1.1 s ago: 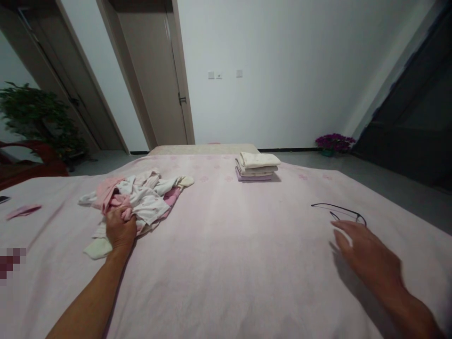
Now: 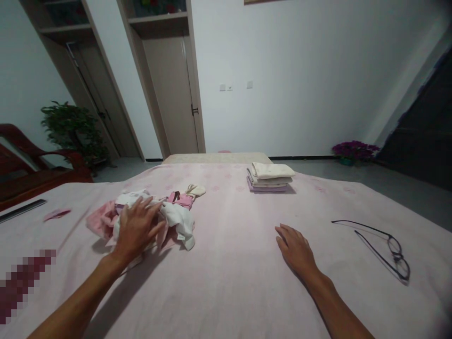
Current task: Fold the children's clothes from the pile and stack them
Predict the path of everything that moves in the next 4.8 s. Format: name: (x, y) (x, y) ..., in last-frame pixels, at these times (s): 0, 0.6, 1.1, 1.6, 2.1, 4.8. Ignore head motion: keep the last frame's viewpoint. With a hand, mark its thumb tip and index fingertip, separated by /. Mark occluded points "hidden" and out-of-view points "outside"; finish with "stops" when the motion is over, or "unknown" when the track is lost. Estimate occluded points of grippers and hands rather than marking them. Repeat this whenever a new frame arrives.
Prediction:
white child's shirt with pink sleeves: (173, 218) (208, 232) (235, 243) (233, 241) (234, 244) (201, 245)
right hand: (281, 237)/(277, 229) (281, 238)/(276, 229) (285, 232)/(279, 226) (256, 256)/(246, 237) (261, 257)/(256, 233) (309, 189)/(297, 193)

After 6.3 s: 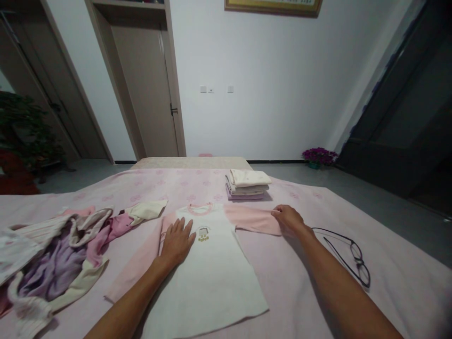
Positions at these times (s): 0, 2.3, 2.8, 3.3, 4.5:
white child's shirt with pink sleeves: (205, 266) (206, 264) (205, 264) (207, 265) (206, 256)
bunch of unfolded children's clothes: (62, 254) (44, 256) (46, 260) stops
left hand: (193, 234)/(192, 222) (118, 221)/(124, 218) (141, 244)/(131, 249) unknown
right hand: (273, 214)/(274, 216) (287, 220)/(292, 219) (282, 215)/(285, 217) (290, 214)/(290, 210) (227, 218)/(227, 207)

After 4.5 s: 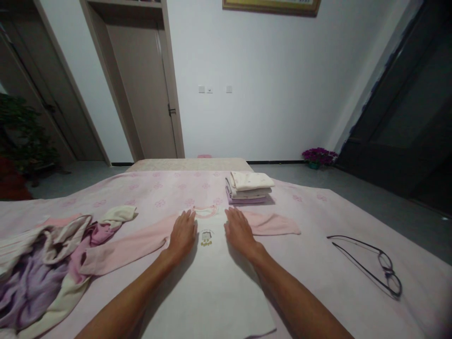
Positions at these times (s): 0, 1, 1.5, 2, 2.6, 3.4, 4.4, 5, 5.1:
white child's shirt with pink sleeves: (208, 268) (208, 268) (208, 268) (203, 269) (203, 272) (211, 271) (219, 259) (220, 250) (221, 247)
left hand: (194, 224)/(194, 214) (198, 303)/(201, 271) (117, 244)/(122, 234) (109, 238)/(109, 239) (167, 274)/(167, 268) (161, 296)/(160, 297) (192, 219)/(187, 209) (186, 242)/(181, 252) (188, 277)/(177, 287)
right hand: (228, 225)/(227, 212) (206, 295)/(210, 262) (219, 288)/(223, 258) (220, 289)/(223, 259) (224, 287)/(221, 267) (228, 210)/(230, 210) (190, 301)/(185, 298) (206, 275)/(197, 274) (208, 269)/(199, 268)

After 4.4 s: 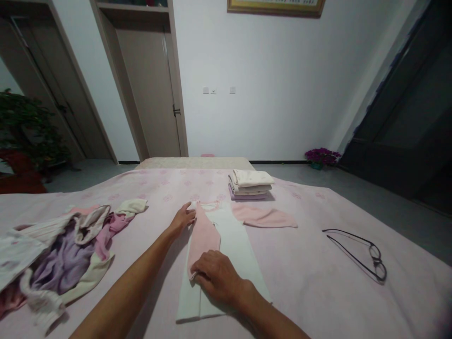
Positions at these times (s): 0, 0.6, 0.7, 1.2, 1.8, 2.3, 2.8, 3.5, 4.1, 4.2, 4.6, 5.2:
white child's shirt with pink sleeves: (222, 247) (223, 239) (224, 236) (222, 235) (221, 242) (222, 243) (222, 246) (222, 246) stops
left hand: (198, 211)/(193, 203) (194, 229)/(189, 238) (196, 257)/(187, 266) (195, 293)/(202, 287) (194, 278)/(194, 285) (197, 208)/(195, 215) (196, 210)/(194, 209) (193, 205)/(194, 206) (187, 204)/(187, 201) (189, 208)/(190, 206) (195, 223)/(195, 215) (189, 318)/(198, 290)
right hand: (198, 278)/(194, 275) (211, 257)/(204, 256) (213, 252)/(205, 251) (212, 251)/(204, 251) (208, 267)/(200, 267) (206, 278)/(197, 274) (206, 298)/(193, 293) (201, 301)/(198, 301) (216, 291)/(206, 292) (215, 290)/(201, 285) (211, 292)/(201, 290) (211, 299)/(201, 294)

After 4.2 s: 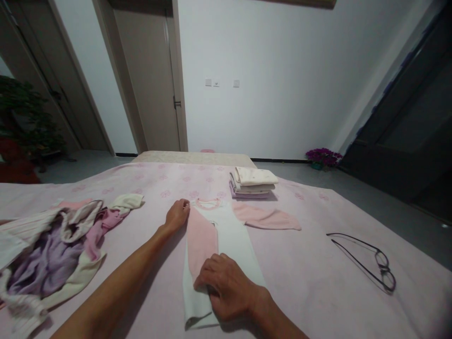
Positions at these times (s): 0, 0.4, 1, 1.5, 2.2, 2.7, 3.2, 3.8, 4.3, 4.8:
white child's shirt with pink sleeves: (220, 245) (220, 244) (219, 247) (220, 248) (219, 248) (220, 247) (222, 248) (224, 253) (223, 252) (223, 257)
left hand: (188, 206)/(189, 204) (194, 223)/(195, 214) (186, 328)/(196, 298) (175, 331)/(191, 312) (178, 324)/(192, 302) (177, 333)/(186, 327) (207, 252)/(212, 246) (214, 261)/(217, 241) (217, 276)/(224, 252) (219, 224)/(223, 218)
right hand: (215, 298)/(200, 292) (210, 299)/(199, 297) (210, 308)/(199, 302) (213, 303)/(206, 302) (211, 298)/(207, 295) (212, 295)/(203, 289) (206, 294)/(202, 293) (256, 223)/(250, 217) (287, 220)/(293, 216) (229, 213)/(229, 202)

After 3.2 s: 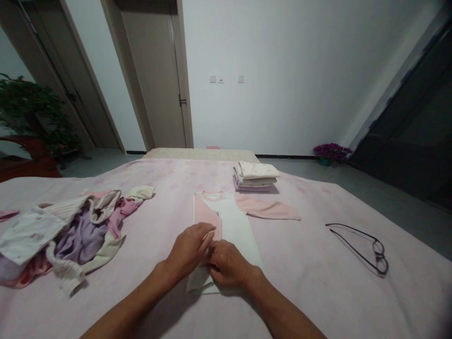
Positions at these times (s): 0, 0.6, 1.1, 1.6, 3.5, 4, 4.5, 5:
left hand: (211, 233)/(216, 229) (217, 243)/(220, 227) (220, 256)/(226, 237) (222, 211)/(226, 207) (230, 236)/(238, 234) (237, 264)/(236, 264) (236, 269)/(236, 269) (236, 272)/(240, 274)
right hand: (211, 269)/(207, 268) (256, 211)/(251, 207) (287, 210)/(293, 207) (231, 201)/(231, 192) (224, 201)/(224, 197) (229, 198)/(229, 192) (231, 197)/(232, 192) (230, 201)/(225, 200)

